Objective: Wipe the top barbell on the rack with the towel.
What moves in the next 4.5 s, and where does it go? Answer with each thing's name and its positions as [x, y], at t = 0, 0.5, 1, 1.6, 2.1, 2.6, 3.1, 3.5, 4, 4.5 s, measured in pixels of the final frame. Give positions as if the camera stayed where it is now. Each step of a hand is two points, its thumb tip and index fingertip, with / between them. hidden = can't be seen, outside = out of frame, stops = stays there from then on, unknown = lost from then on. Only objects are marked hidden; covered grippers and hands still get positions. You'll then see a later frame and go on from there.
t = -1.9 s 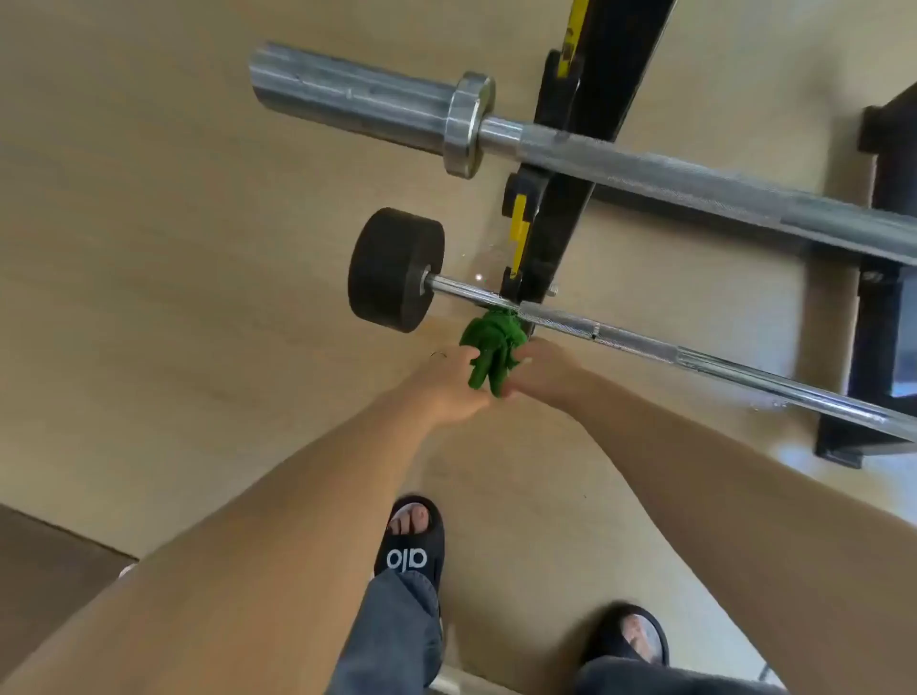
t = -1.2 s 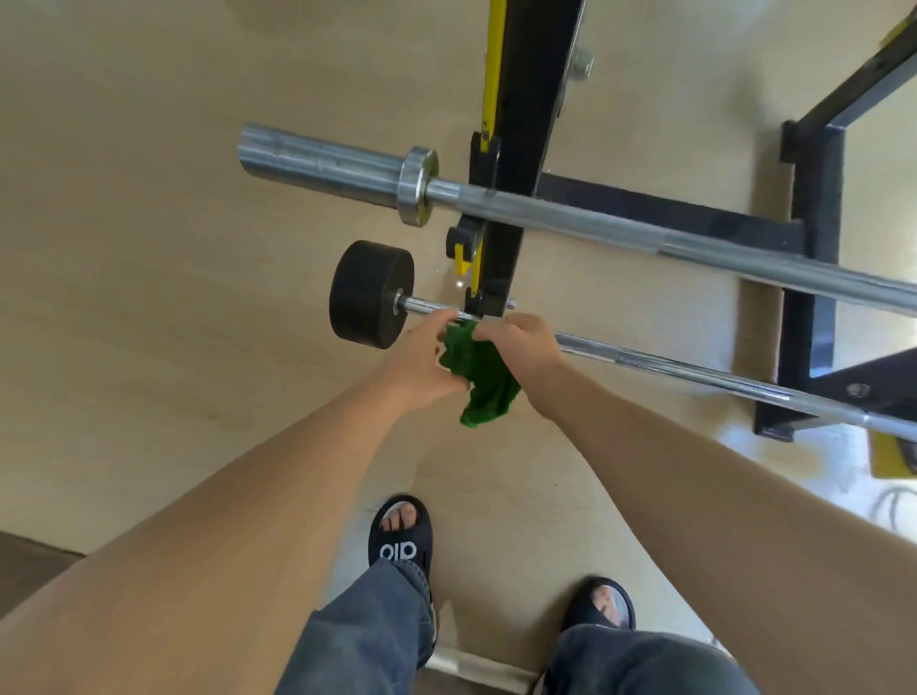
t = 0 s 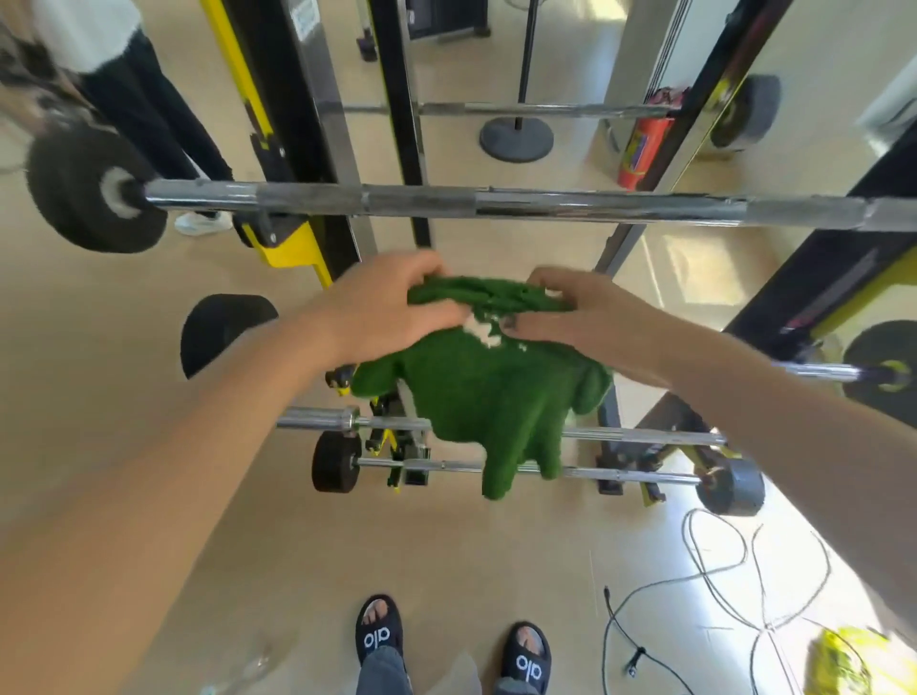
green towel: [487, 375] [470, 232] [481, 267] [435, 241] [438, 228] [506, 232] [415, 247] [508, 221] [415, 242] [409, 243]
left hand: [474, 310]/[453, 309] [421, 163]/[418, 124] [349, 156]/[341, 161] [314, 157]/[306, 169] [304, 148]/[305, 172] [300, 148]/[304, 173] stops
right hand: [502, 326]/[519, 320] [474, 154]/[487, 149] [437, 167]/[456, 193] [385, 183]/[420, 196] [386, 187]/[394, 160] [461, 143]/[496, 191] [348, 156]/[354, 139] [480, 153]/[509, 197] [385, 165]/[401, 188] [367, 149]/[393, 199]

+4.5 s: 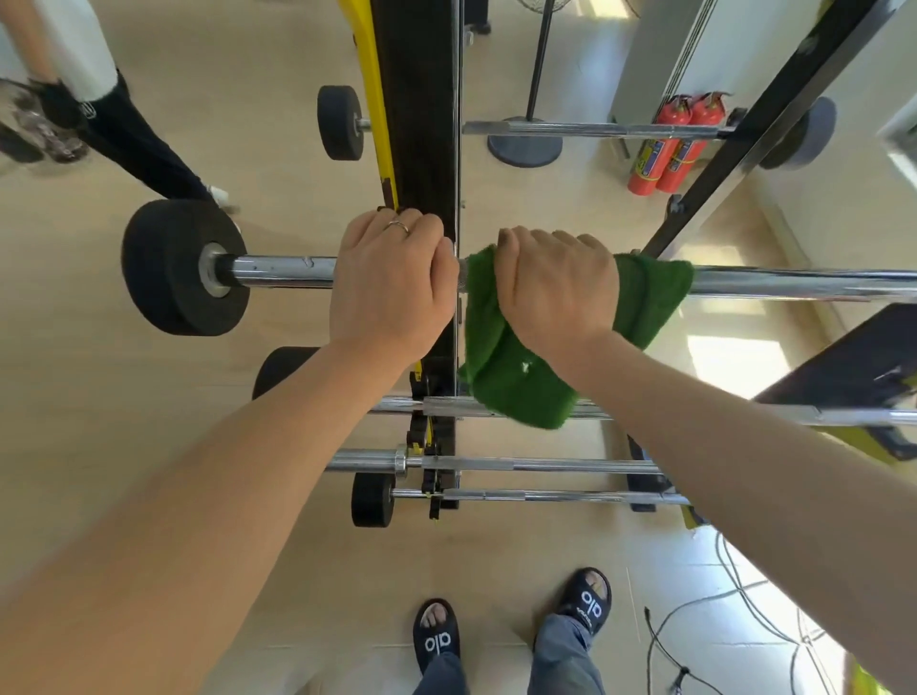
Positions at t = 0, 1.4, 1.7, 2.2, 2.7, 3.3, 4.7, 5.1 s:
green towel: [552, 330] [534, 322] [522, 305] [587, 293] [521, 298] [506, 299] [476, 305] [497, 310]
left hand: [440, 229]/[433, 250] [437, 230]/[432, 249] [438, 228]/[433, 255] [440, 231]/[434, 254] [434, 230]/[429, 258] [432, 228]/[428, 251] [338, 246]/[322, 266] [334, 247]/[319, 267]
right hand: [511, 228]/[529, 278] [514, 251]/[526, 241] [503, 230]/[536, 285] [610, 240]/[639, 286] [509, 254]/[540, 274] [486, 261]/[510, 269] [476, 315]/[419, 269] [535, 326]/[472, 295]

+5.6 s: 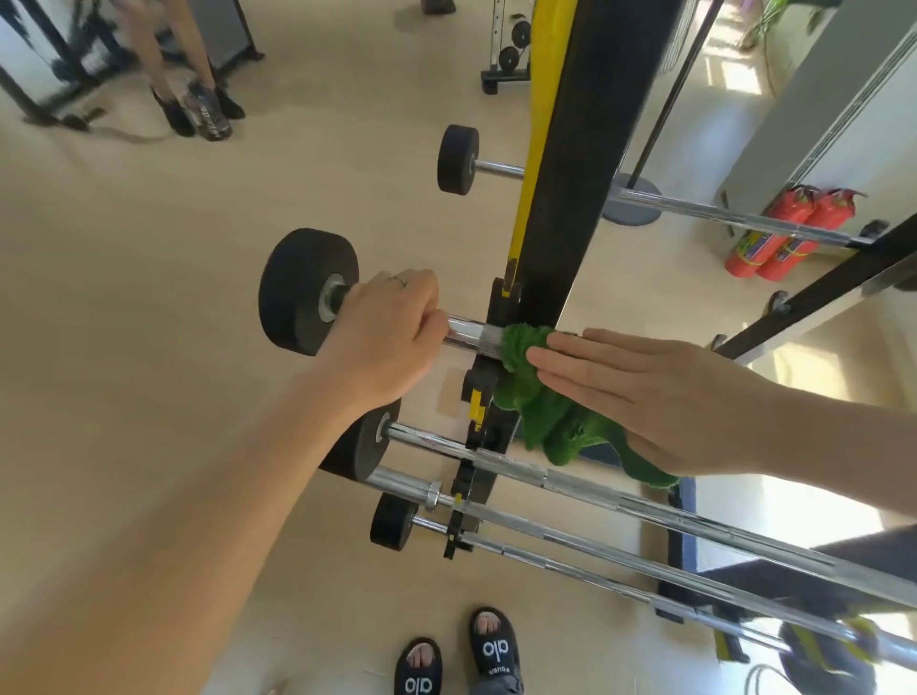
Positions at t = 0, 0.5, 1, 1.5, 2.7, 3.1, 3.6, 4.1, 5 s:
green towel: [570, 407] [556, 396] [545, 402] [544, 358] [483, 339] [447, 325] [437, 341] [468, 341] [478, 342]
left hand: [439, 302]/[424, 321] [440, 299]/[428, 317] [329, 224]/[325, 195] [300, 221]/[318, 236] [293, 207]/[326, 236] [284, 206]/[325, 224] [287, 212]/[325, 238] [285, 217]/[328, 236] [311, 229]/[317, 230]
right hand: [604, 416]/[541, 360] [599, 433]/[527, 362] [501, 356]/[459, 334] [409, 333]/[406, 297] [377, 340]/[367, 278] [377, 293]/[380, 268] [386, 288]/[377, 317] [353, 292]/[359, 305] [369, 291]/[379, 307]

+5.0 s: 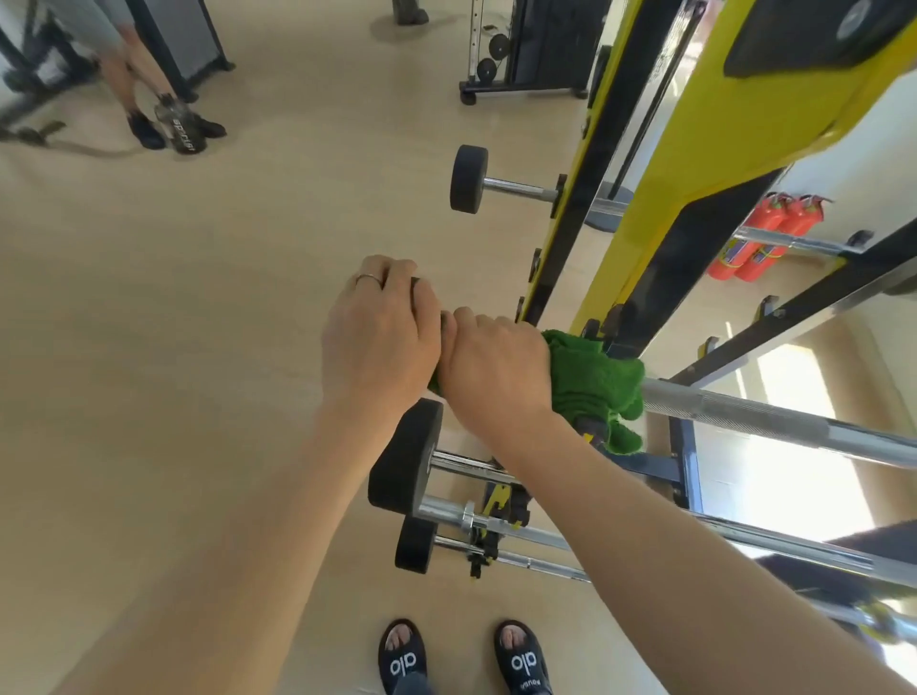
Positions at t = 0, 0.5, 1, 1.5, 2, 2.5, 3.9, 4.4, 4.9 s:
green towel: [570, 381] [548, 383] [668, 415] [690, 422] [756, 437] [737, 443] [759, 448] [732, 435] [789, 442]
left hand: [412, 278]/[403, 274] [563, 383]/[546, 363] [722, 394]/[703, 387] [713, 391]/[658, 391] [778, 399]/[710, 410] [779, 370]/[738, 406] [796, 375]/[748, 407] [776, 376]/[717, 405] [819, 385]/[764, 408]
right hand: [455, 333]/[462, 348] [609, 337]/[586, 302] [825, 351]/[792, 343] [826, 399]/[804, 346] [854, 402]/[829, 350] [882, 391]/[847, 408] outside/[866, 418] [909, 419]/[878, 406] [908, 422]/[898, 430]

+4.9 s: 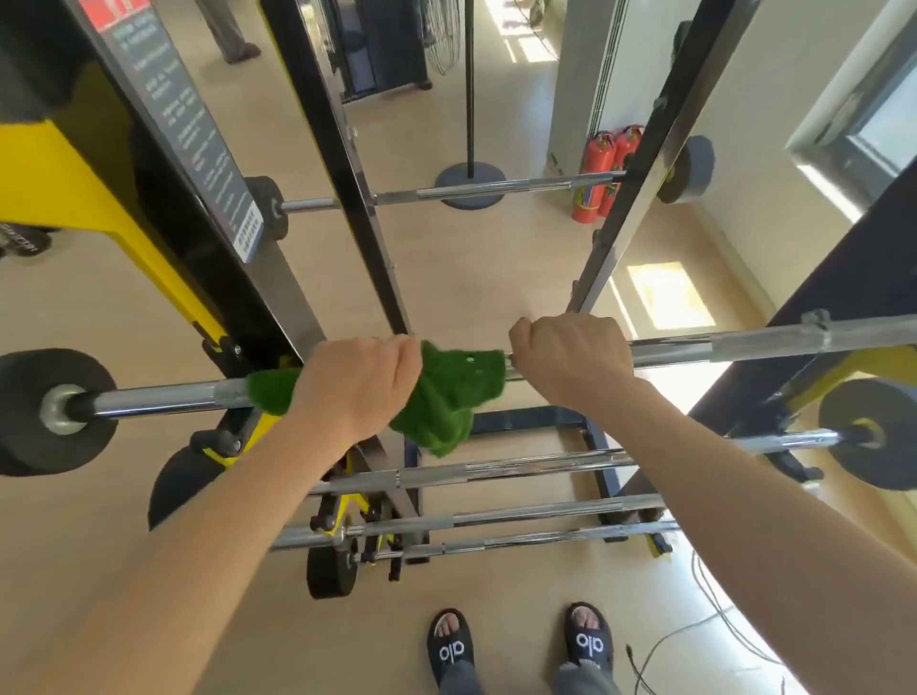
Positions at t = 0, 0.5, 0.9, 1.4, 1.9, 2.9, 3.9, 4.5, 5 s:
green towel: [415, 390] [539, 377] [462, 386] [565, 373] [659, 373] [651, 357] [717, 369] [734, 385] [810, 366]
left hand: [416, 334]/[396, 366] [602, 311]/[573, 354] [465, 323]/[448, 372] [568, 320]/[533, 362] [688, 304]/[653, 351] [696, 369]/[685, 326] [802, 308]/[750, 339] [797, 291]/[774, 324] [846, 294]/[781, 341]
right hand: [539, 334]/[541, 343] [652, 328]/[637, 306] [647, 325]/[626, 285] [663, 314]/[637, 289] [746, 287]/[725, 282] [812, 319]/[784, 260] [815, 303]/[790, 248] [896, 266]/[865, 290] outside

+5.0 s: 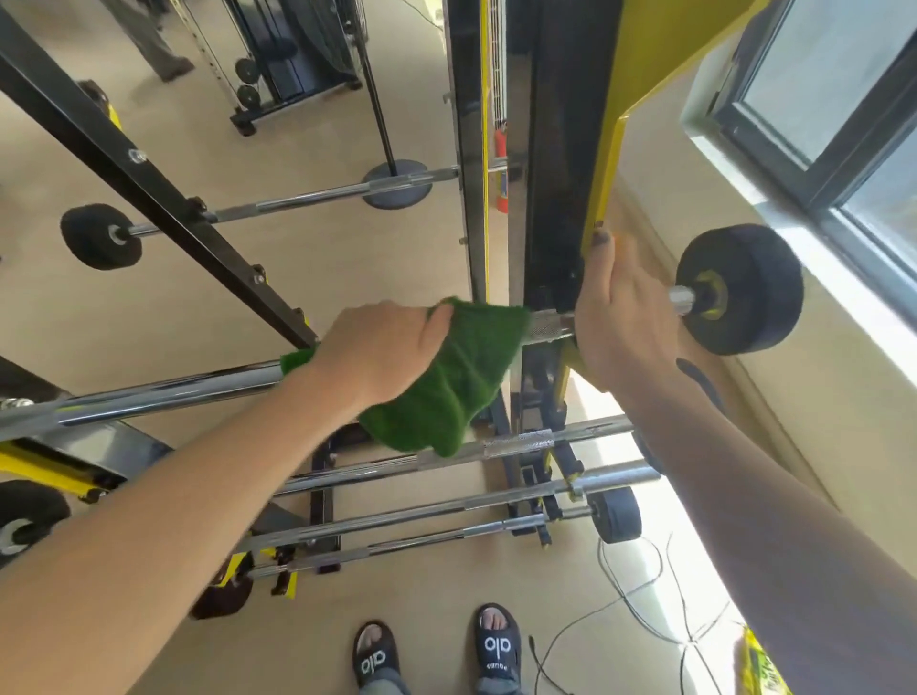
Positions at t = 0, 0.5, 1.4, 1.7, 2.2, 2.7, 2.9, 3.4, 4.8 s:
green towel: [437, 373] [464, 350] [461, 352] [438, 349] [541, 320] [591, 309] [619, 330] [574, 329] [600, 329]
left hand: [450, 298]/[422, 348] [566, 328]/[527, 320] [569, 335]/[543, 321] [522, 334]/[525, 334] [583, 299]/[571, 280] [721, 309]/[676, 293] [701, 331]/[677, 310] [670, 336]/[675, 324] [632, 311]/[642, 282]
right hand: [607, 243]/[592, 252] [598, 235]/[589, 285] [591, 232]/[584, 277] [569, 235]/[579, 277] [720, 185]/[701, 230] [758, 145]/[677, 197] [745, 163]/[677, 209] [726, 166]/[678, 218] [726, 183]/[723, 237]

